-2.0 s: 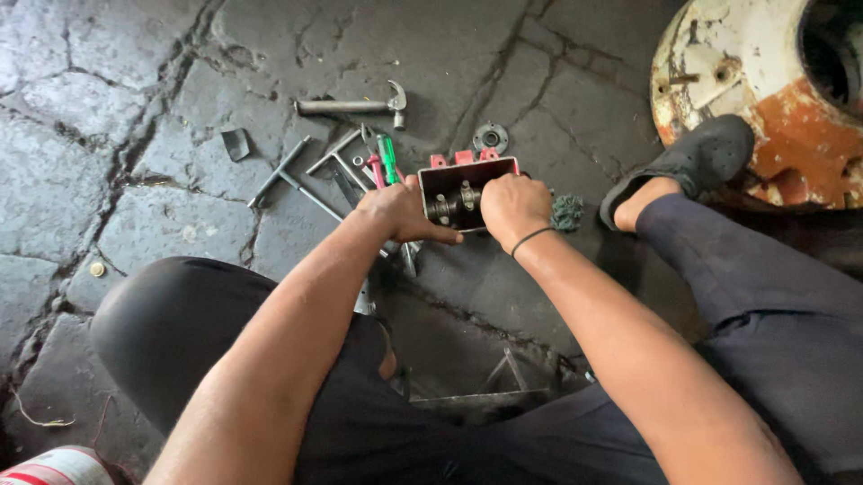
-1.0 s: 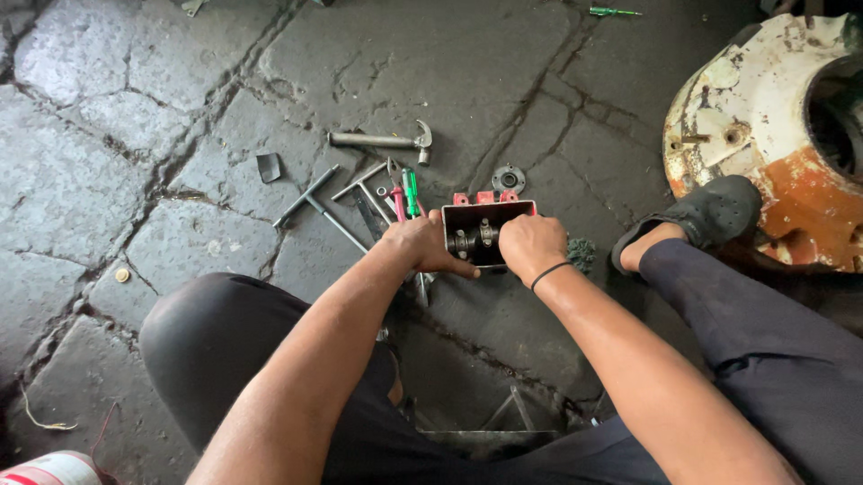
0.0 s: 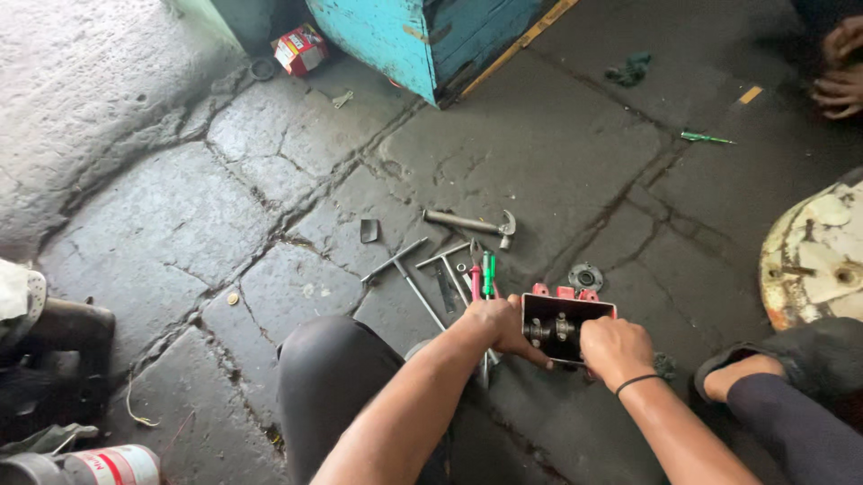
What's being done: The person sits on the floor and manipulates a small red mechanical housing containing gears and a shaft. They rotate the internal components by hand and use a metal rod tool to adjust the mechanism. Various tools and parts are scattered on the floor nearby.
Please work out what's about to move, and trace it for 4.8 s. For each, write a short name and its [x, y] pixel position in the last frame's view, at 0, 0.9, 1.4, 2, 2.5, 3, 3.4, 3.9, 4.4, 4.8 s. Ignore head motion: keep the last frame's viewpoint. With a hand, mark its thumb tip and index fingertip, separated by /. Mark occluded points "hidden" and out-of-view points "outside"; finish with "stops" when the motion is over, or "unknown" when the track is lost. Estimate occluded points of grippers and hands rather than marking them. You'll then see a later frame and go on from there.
left hand: [547, 373]/[513, 311] [542, 375]/[503, 316] [544, 381]/[503, 321] [540, 378]/[512, 325] [540, 371]/[502, 312] [541, 377]/[509, 316] [543, 374]/[513, 323] [541, 377]/[504, 354] [534, 375]/[512, 330] [533, 371]/[501, 320]
right hand: [596, 354]/[597, 351] [592, 341]/[596, 342] [583, 352]/[591, 349] [576, 355]/[589, 351] [584, 341]/[583, 347] [587, 341]/[584, 345] [590, 332]/[591, 342] [586, 346]/[593, 332] [573, 352]/[585, 349] [568, 348]/[582, 347]

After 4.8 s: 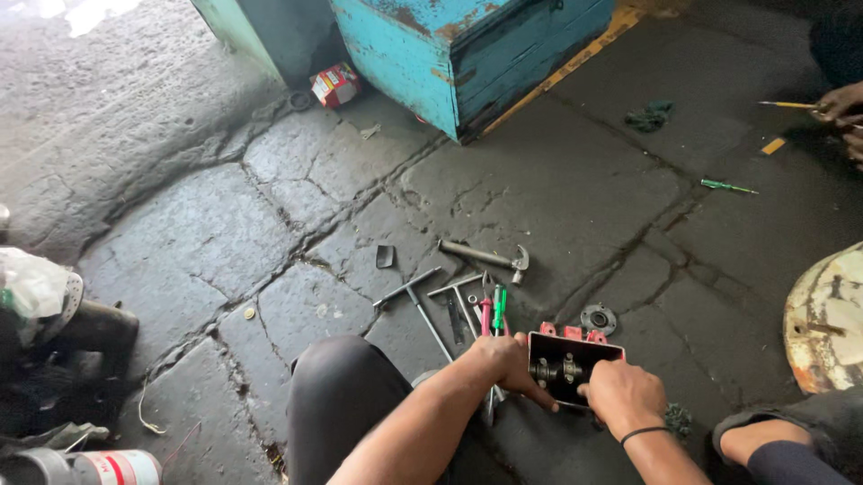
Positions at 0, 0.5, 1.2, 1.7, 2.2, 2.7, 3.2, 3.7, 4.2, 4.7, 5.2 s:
small red housing with gears and shaft: [574, 370] [588, 375] [578, 371] [578, 369] [582, 371] [583, 370] [591, 380] [596, 381] [583, 376] stops
left hand: [551, 414]/[522, 357] [563, 420]/[537, 373] [537, 405]/[576, 423] [556, 413]/[538, 357] [561, 415]/[536, 351] [560, 415]/[533, 351] [567, 428]/[547, 399] [565, 417]/[541, 378] [559, 417]/[537, 351] stops
right hand: [590, 392]/[604, 392] [608, 404]/[619, 401] [606, 375]/[618, 386] [609, 378]/[616, 372] [613, 393]/[613, 388] [616, 403]/[615, 390] [619, 402]/[621, 386] [634, 346]/[626, 360] [716, 392]/[699, 409] [639, 377]/[647, 407] [662, 370]/[648, 380]

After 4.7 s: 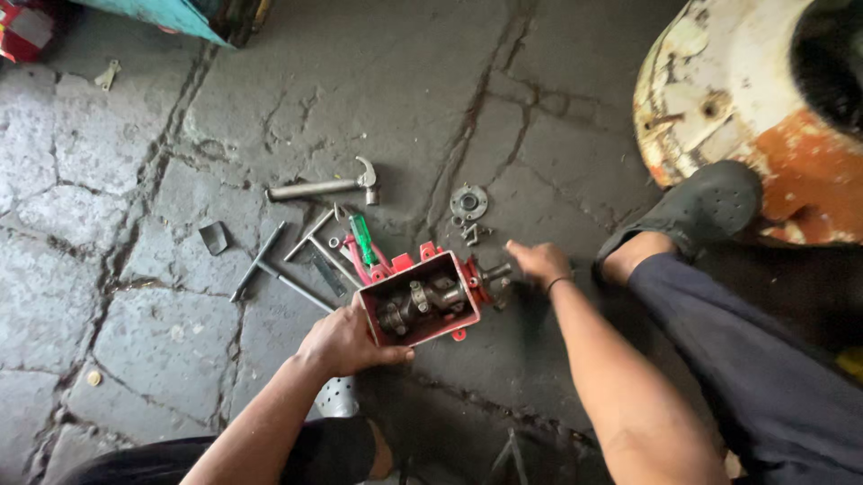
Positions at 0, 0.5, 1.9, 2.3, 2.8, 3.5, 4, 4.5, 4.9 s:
small red housing with gears and shaft: [421, 300] [421, 300] [415, 298] [417, 303] [420, 295] [426, 289] [420, 286] [418, 283] [421, 292]
left hand: [409, 359]/[377, 288] [409, 359]/[378, 289] [411, 360]/[373, 292] [408, 364]/[377, 289] [410, 353]/[358, 279] [414, 353]/[360, 276] [408, 347]/[351, 269] [409, 346]/[349, 273] [412, 351]/[358, 276]
right hand: [509, 241]/[526, 264] [528, 224]/[523, 235] [423, 307]/[432, 294] [412, 302]/[420, 296] [414, 298]/[421, 293] [422, 300]/[428, 291] [421, 295]/[428, 287] [422, 298]/[424, 291] [420, 299]/[422, 296]

